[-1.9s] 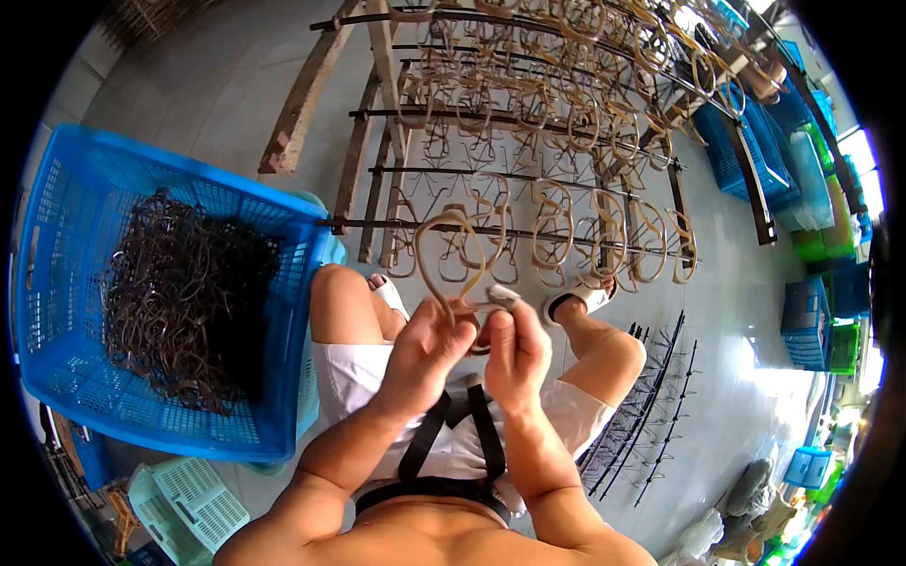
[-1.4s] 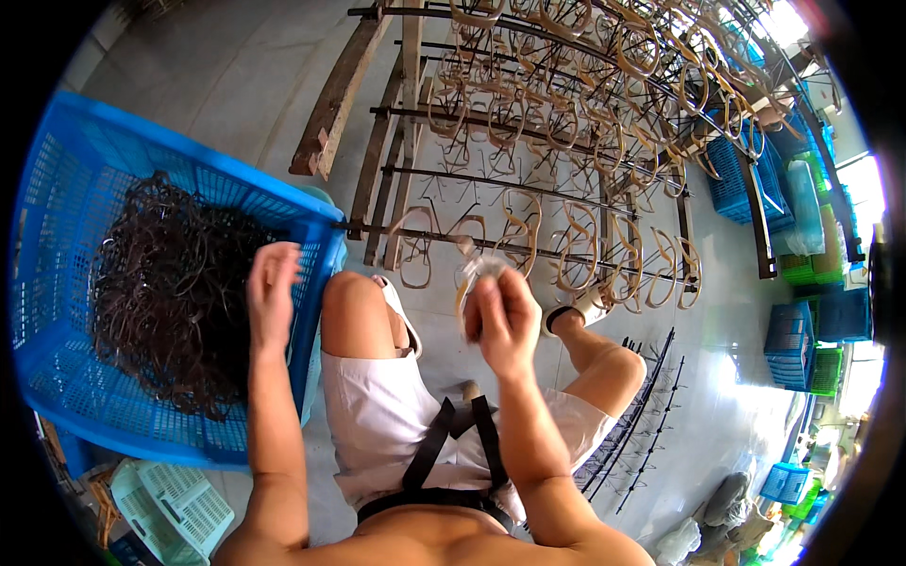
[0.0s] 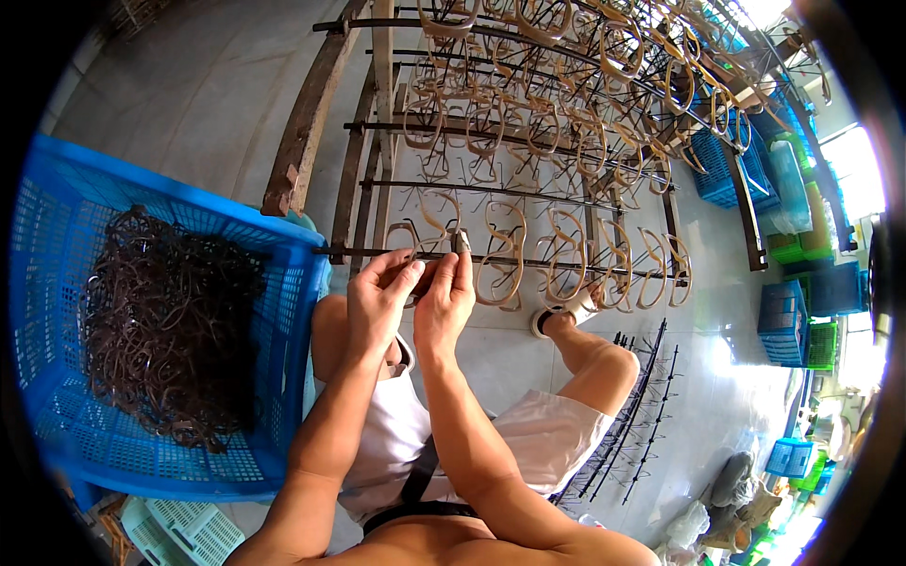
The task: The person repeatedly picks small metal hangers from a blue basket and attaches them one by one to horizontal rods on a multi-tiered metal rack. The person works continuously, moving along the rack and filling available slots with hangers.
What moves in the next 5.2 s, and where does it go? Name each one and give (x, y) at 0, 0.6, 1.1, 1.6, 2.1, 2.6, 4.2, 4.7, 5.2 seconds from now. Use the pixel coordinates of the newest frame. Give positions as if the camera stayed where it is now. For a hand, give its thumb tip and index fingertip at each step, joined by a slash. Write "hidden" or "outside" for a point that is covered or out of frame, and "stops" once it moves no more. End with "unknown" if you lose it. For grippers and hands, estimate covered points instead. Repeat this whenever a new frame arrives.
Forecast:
black rod with wire clips: (517, 262) (517, 262) (517, 262) (517, 262) (537, 250) (505, 230) hidden hidden hidden
brown eyeglass frame: (440, 241) (427, 246) (436, 250) (416, 248) hidden hidden hidden hidden hidden
left hand: (415, 266)/(412, 252) (401, 267)/(407, 266) (404, 256)/(404, 254) (395, 251)/(400, 253) (378, 253)/(374, 259) (347, 246)/(343, 236) unknown
right hand: (450, 257)/(436, 265) (432, 269)/(437, 249) (434, 284)/(440, 258) (424, 267)/(428, 245) (506, 384)/(498, 371) (642, 266)/(647, 260) unknown

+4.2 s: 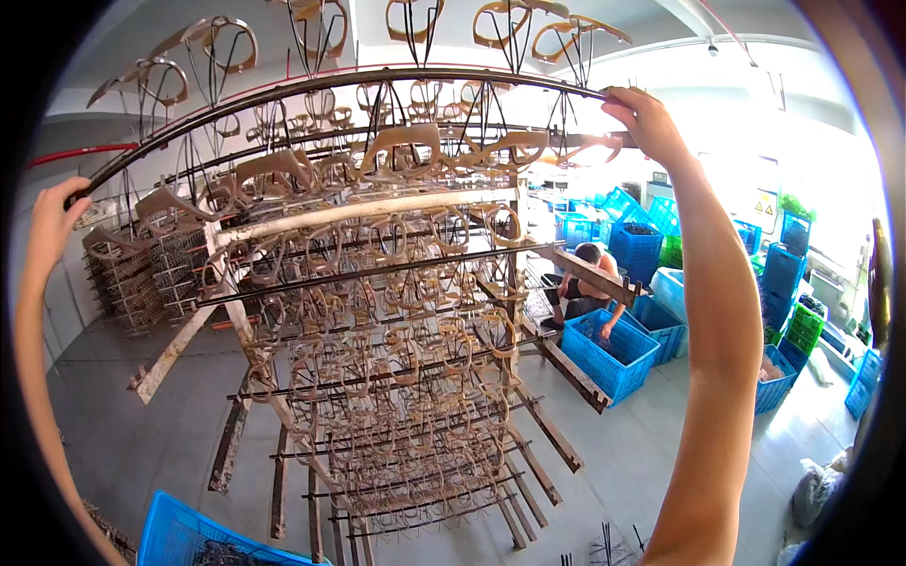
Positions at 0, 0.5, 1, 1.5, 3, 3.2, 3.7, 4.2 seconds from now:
black rod with wire clips: (432, 519) (432, 519) (432, 519) (432, 519) (430, 549) (431, 544) (441, 549) (441, 549)

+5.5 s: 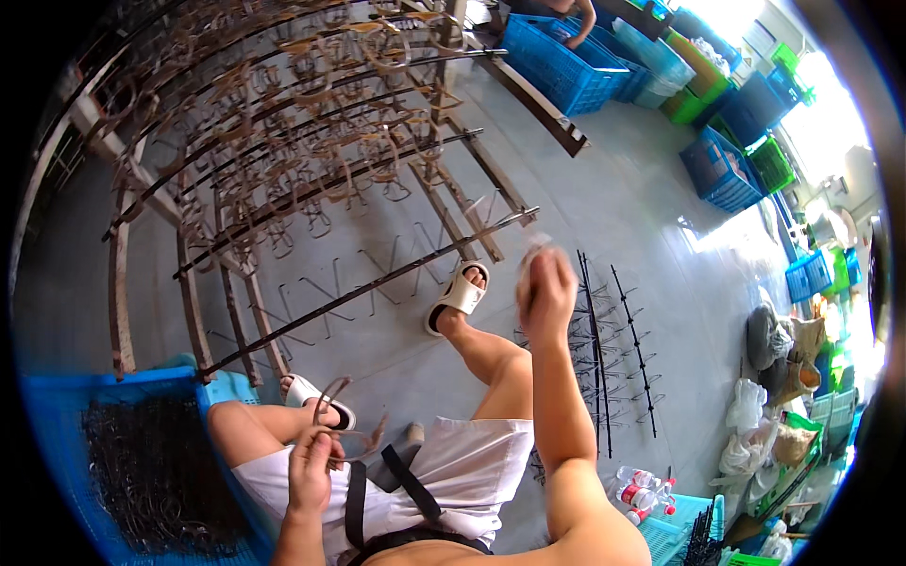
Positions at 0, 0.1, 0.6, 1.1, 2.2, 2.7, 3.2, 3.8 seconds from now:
brown eyeglass frame: (535, 262) (547, 212) (495, 211) (488, 213) stops
brown eyeglass frame: (337, 413) (358, 414) (413, 424) (397, 415) (403, 402) (399, 397) (358, 388) (477, 238)
brown eyeglass frame: (357, 441) (391, 437) (422, 434) (417, 431) (425, 418) (424, 415) (364, 423) (372, 401)
left hand: (320, 437)/(331, 439) (348, 439)/(358, 440) (379, 449)/(380, 429) (369, 437)/(374, 427) (378, 424)/(382, 411) (374, 422)/(379, 410) (333, 414)/(341, 406) (368, 424)/(356, 397)
right hand: (524, 262)/(516, 270) (562, 222)/(549, 224) (522, 210)/(509, 208) (514, 209)/(503, 210) (502, 217)/(494, 221) (509, 217)/(502, 214) (415, 416)/(402, 375) (492, 253)/(484, 250)

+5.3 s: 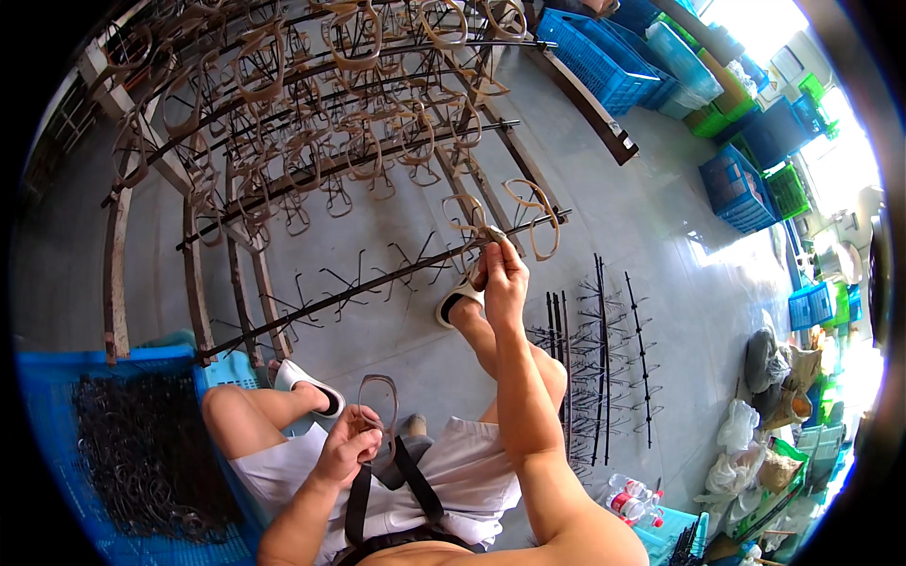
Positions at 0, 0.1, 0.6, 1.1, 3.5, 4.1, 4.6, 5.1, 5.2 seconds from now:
brown eyeglass frame: (375, 415) (374, 412) (350, 386) (455, 245) (427, 246) (443, 241) stops
brown eyeglass frame: hidden hidden hidden hidden (183, 415) (308, 424) (373, 266) (367, 268) (359, 270)
left hand: (377, 436)/(371, 422) (375, 430)/(369, 420) (348, 407)/(341, 398) (171, 409)/(166, 398) (194, 438)/(183, 416) (277, 431)/(271, 410) (207, 402)/(195, 402) (206, 434)/(204, 437) (205, 440)/(204, 441)
right hand: (493, 243)/(482, 240) (494, 239)/(484, 238) (400, 348)/(400, 330) (468, 250)/(455, 253) (435, 246)/(428, 262) (343, 410)/(337, 402) (405, 262)/(390, 269) (395, 262)/(380, 273) (393, 263)/(378, 275)

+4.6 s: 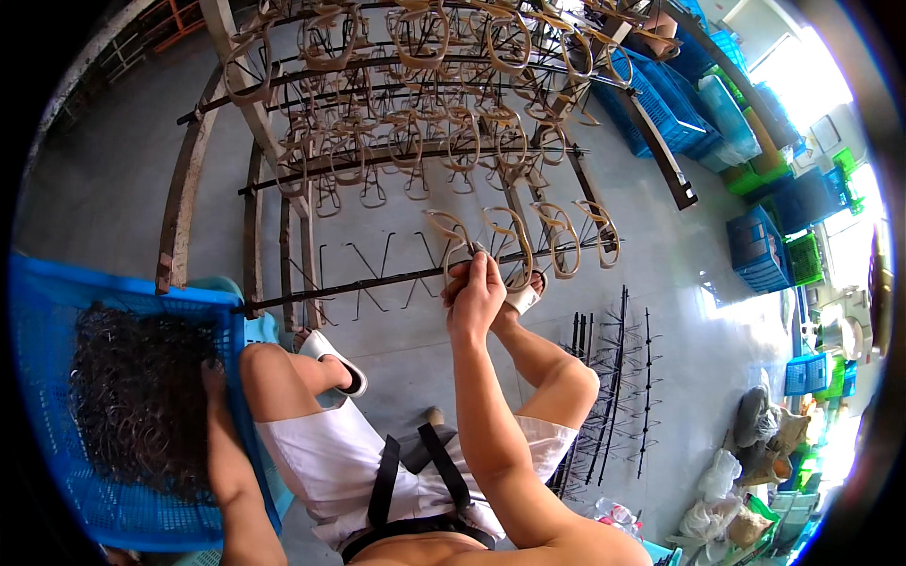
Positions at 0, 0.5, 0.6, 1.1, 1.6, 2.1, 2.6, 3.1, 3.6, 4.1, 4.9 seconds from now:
brown eyeglass frame: (453, 252) (448, 253) (440, 253) (441, 255) (434, 257) hidden hidden hidden hidden (436, 259) (436, 259)
brown eyeglass frame: hidden hidden hidden hidden (195, 400) (165, 413) (186, 431) (248, 484) (307, 388) (415, 275) (379, 262)
left hand: (220, 360)/(206, 357) (213, 392)/(210, 395) (211, 398)/(208, 399) (197, 397)/(194, 391) (196, 396)/(191, 385) (161, 422)/(162, 420) (231, 459)/(221, 461) (200, 435)/(224, 437) (301, 427)/(302, 426) (217, 409)/(212, 402) (213, 411)/(218, 413)
right hand: (485, 255)/(468, 258) (478, 253)/(461, 260) (475, 253)/(458, 261) (466, 257)/(449, 269) (454, 257)/(443, 263) (398, 327)/(421, 304) (202, 427)/(207, 428) (250, 470)/(234, 465) (335, 398)/(324, 398) (440, 286)/(436, 282) (402, 268)/(388, 280)

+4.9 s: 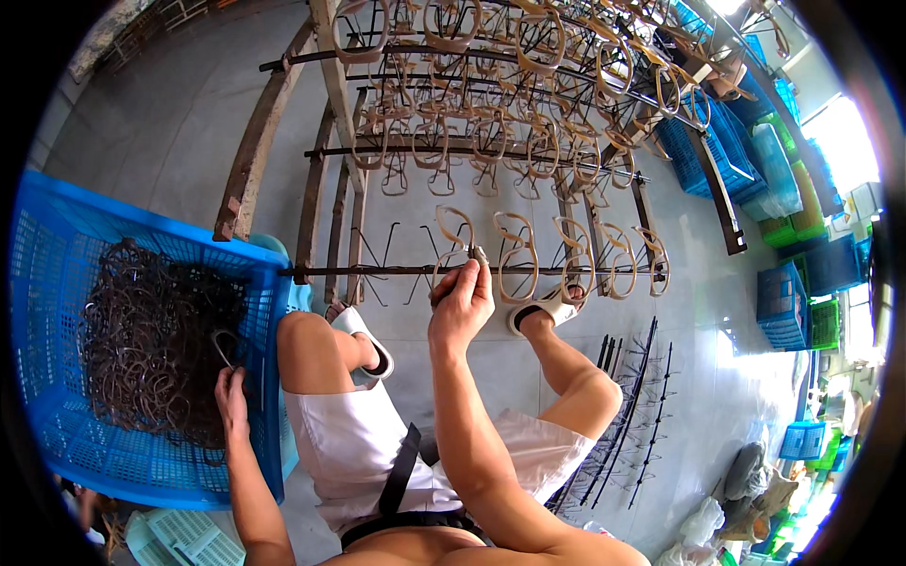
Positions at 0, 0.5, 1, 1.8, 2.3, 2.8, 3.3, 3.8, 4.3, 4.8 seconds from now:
brown eyeglass frame: (226, 354) (222, 358) (234, 341) (314, 353) (383, 309) (403, 262) (403, 273) (394, 269) (400, 266) (391, 264)
brown eyeglass frame: hidden hidden (248, 351) (310, 395) (233, 377) (293, 286) (343, 279) (338, 277) stops
left hand: (236, 368)/(240, 370) (223, 364)/(232, 366) (230, 359)/(232, 354) (310, 387)/(307, 378) (239, 406)/(241, 387) (319, 301)/(313, 307) (361, 289)/(369, 282) (359, 287)/(368, 278) (355, 289)/(366, 279) (348, 292)/(362, 280)
right hand: (475, 262)/(458, 271) (453, 263)/(448, 265) (464, 258)/(458, 258) (326, 391)/(322, 363) (393, 317)/(381, 321) (414, 277)/(414, 272) (414, 294)/(411, 291) (411, 287)/(402, 296) (415, 286)/(404, 293) (399, 281)/(400, 266)

